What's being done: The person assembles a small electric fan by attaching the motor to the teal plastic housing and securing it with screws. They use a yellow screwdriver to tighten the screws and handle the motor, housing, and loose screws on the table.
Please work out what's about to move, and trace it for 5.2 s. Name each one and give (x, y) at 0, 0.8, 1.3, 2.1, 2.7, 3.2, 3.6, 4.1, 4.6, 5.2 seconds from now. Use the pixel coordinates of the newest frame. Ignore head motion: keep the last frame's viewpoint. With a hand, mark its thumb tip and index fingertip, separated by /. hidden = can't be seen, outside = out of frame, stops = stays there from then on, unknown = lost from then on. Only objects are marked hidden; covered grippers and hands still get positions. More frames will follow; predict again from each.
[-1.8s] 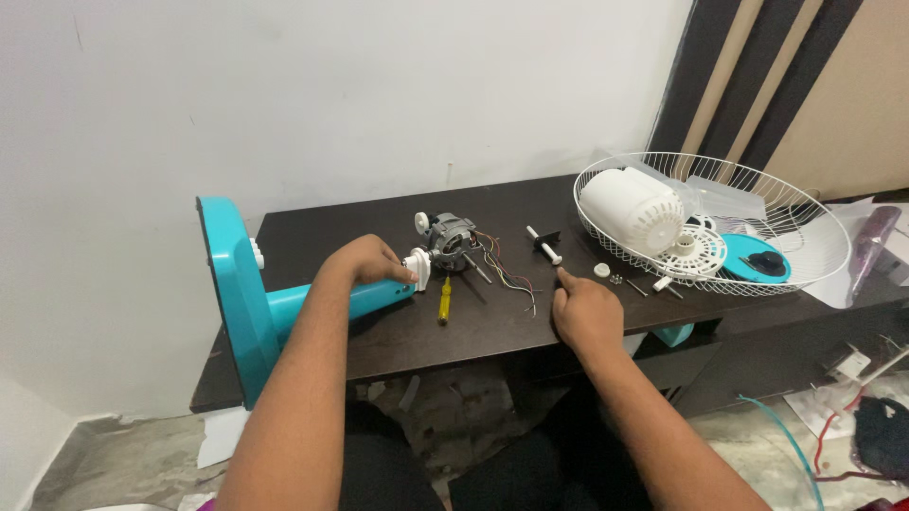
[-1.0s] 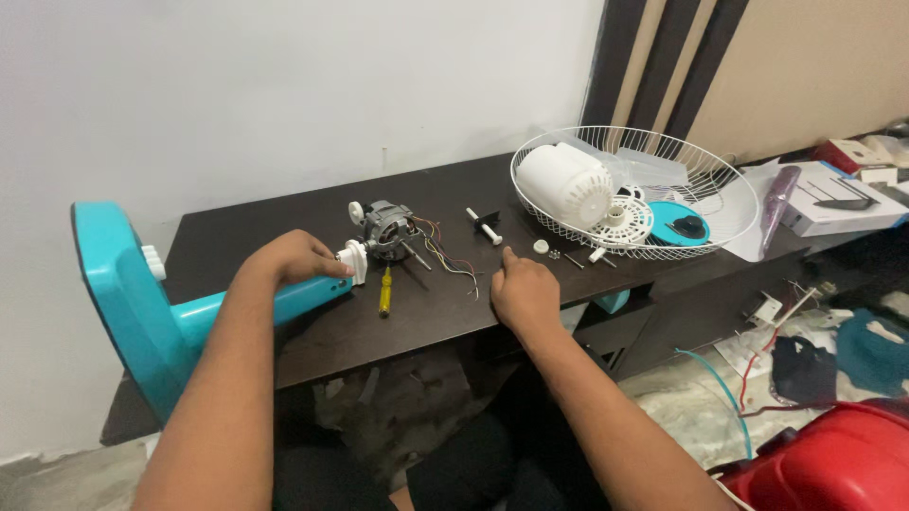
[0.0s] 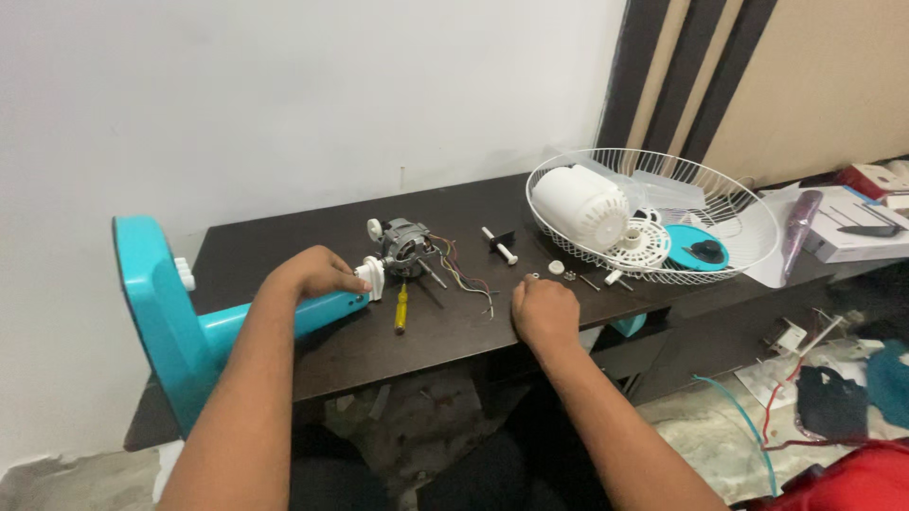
teal fan stand with white neck joint: (196, 329) (200, 327) (196, 329) (201, 328) (199, 315) (195, 319) (194, 315) (197, 318) (200, 327) (218, 337)
right hand: (521, 283)/(528, 285) (524, 289)/(538, 290) (523, 287)/(540, 291) (356, 305)/(364, 295) (352, 305)/(365, 289) (354, 303)/(362, 280) (351, 307)/(362, 287) (355, 306)/(365, 291) (353, 320)/(367, 300) (385, 287)/(393, 292)

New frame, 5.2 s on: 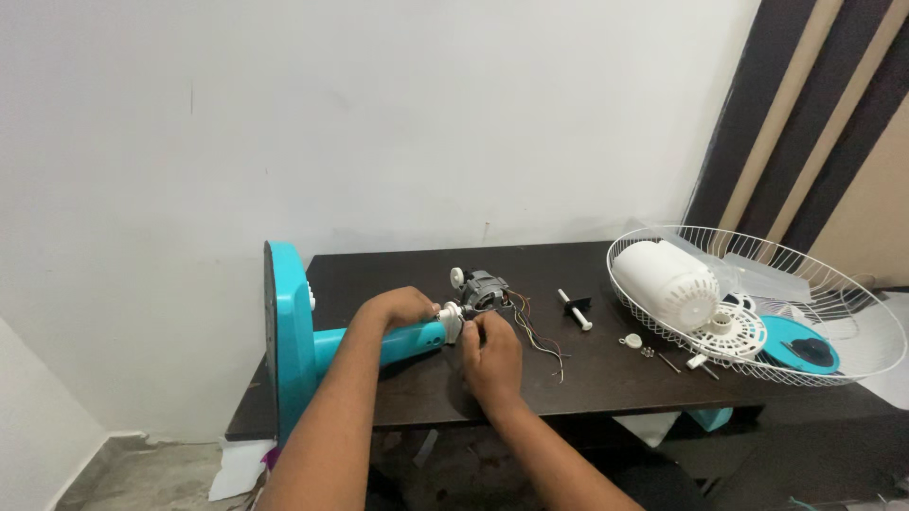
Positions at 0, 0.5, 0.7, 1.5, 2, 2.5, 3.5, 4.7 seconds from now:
long metal bolt: (467, 321) (468, 322) (469, 318) (475, 318) (476, 315) hidden hidden (633, 354)
left hand: (439, 309)/(434, 313) (443, 308)/(432, 316) (446, 309)/(434, 321) (452, 303)/(427, 316) (459, 299)/(418, 312) (471, 319)/(423, 324) (467, 335)/(428, 316) (469, 337)/(429, 315)
right hand: (468, 322)/(475, 329) (479, 316)/(481, 329) (479, 316)/(482, 328) (480, 317)/(481, 330) (479, 313)/(481, 325) (478, 314)/(480, 325) (505, 316)/(507, 326) (628, 361)/(631, 358)

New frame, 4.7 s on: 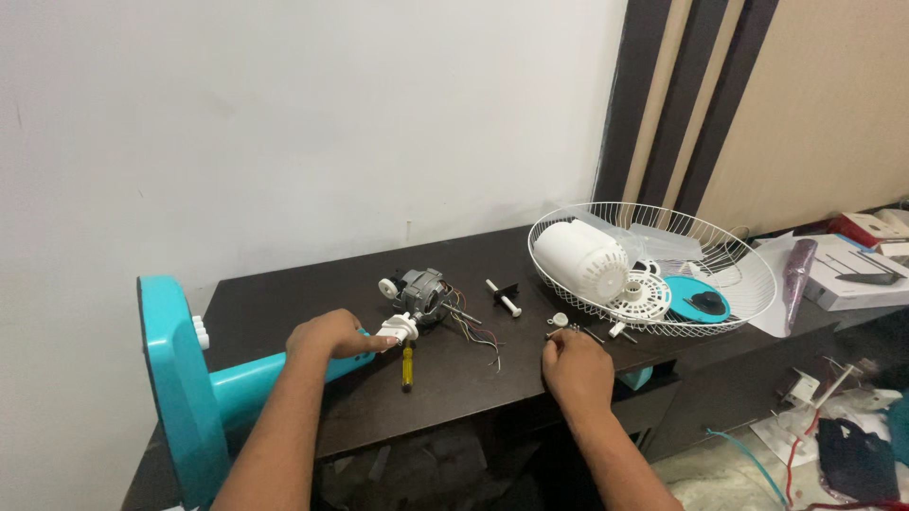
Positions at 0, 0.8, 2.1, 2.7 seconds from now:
left hand: (396, 344)/(352, 328) (390, 332)/(360, 336) (371, 363)/(356, 338) (370, 363)/(354, 336)
right hand: (550, 341)/(552, 337) (544, 340)/(545, 330) (416, 368)/(408, 369) (407, 369)/(413, 359)

